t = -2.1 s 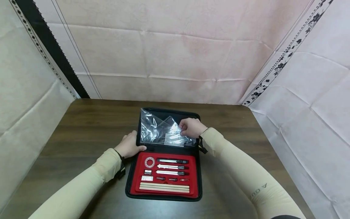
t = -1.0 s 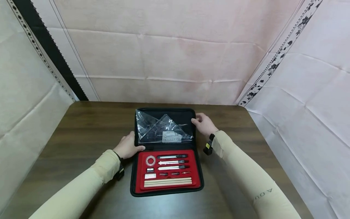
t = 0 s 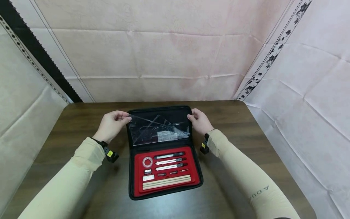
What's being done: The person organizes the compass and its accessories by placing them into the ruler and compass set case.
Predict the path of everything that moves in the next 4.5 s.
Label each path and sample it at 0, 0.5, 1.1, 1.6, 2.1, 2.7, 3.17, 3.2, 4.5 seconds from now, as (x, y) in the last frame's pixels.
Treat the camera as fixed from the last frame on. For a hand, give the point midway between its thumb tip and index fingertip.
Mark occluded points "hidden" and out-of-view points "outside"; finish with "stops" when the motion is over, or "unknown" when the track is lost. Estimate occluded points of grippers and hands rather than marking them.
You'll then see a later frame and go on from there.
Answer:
black zippered drafting set case: (162, 151) (159, 149) (160, 150) (163, 154) (158, 146) (160, 147) (159, 146) (159, 146) (156, 141)
left hand: (128, 117) (127, 113) (131, 118) (131, 121) (127, 108) (130, 109) (130, 111) (130, 111) (132, 109)

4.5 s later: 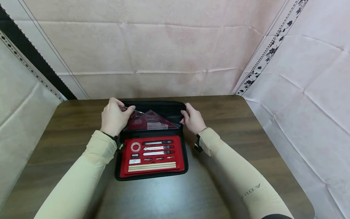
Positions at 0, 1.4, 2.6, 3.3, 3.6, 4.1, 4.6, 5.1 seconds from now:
black zippered drafting set case: (152, 139) (148, 137) (150, 141) (150, 147) (150, 152) (151, 154) (150, 154) (151, 151)
clear plastic bag of set squares and rulers: (148, 122) (145, 120) (145, 124) (144, 129) hidden hidden hidden hidden
left hand: (127, 106) (119, 103) (117, 112) (116, 127) (119, 156) (126, 154) (124, 144) (123, 145)
right hand: (180, 112) (178, 112) (181, 116) (185, 126) (183, 129) (181, 134) (181, 136) (178, 130)

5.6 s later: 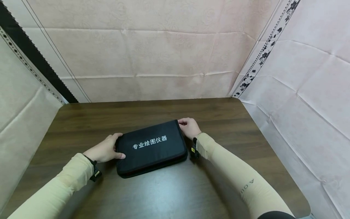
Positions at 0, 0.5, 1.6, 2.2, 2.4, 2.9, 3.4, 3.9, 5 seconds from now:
left hand: (123, 145) (124, 145) (127, 156) (120, 131) (120, 130) (120, 133) (125, 151) (130, 160) (135, 157)
right hand: (176, 124) (178, 130) (174, 128) (179, 131) (179, 131) (177, 131) (181, 131) (183, 135) (182, 130)

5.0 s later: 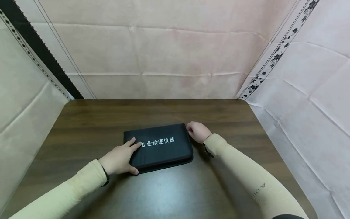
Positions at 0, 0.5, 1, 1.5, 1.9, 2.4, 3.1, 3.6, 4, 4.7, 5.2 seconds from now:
black zippered drafting set case: (158, 148) (158, 148) (158, 148) (162, 142) (162, 142) (162, 142) (162, 142) (162, 141) (162, 140) stops
left hand: (139, 158) (139, 158) (138, 159) (141, 151) (140, 150) (140, 151) (140, 151) (141, 150) (139, 147) (141, 163) (144, 160)
right hand: (187, 132) (191, 144) (191, 144) (194, 141) (195, 147) (189, 163) (166, 165) (152, 163) (150, 160) (178, 143) (177, 146)

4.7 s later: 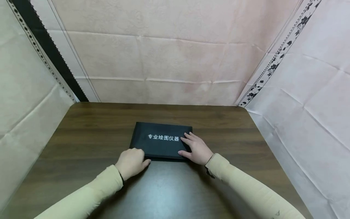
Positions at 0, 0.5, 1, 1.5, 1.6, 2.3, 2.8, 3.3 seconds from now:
left hand: (143, 163) (145, 160) (142, 158) (125, 161) (125, 161) (123, 151) (126, 138) unknown

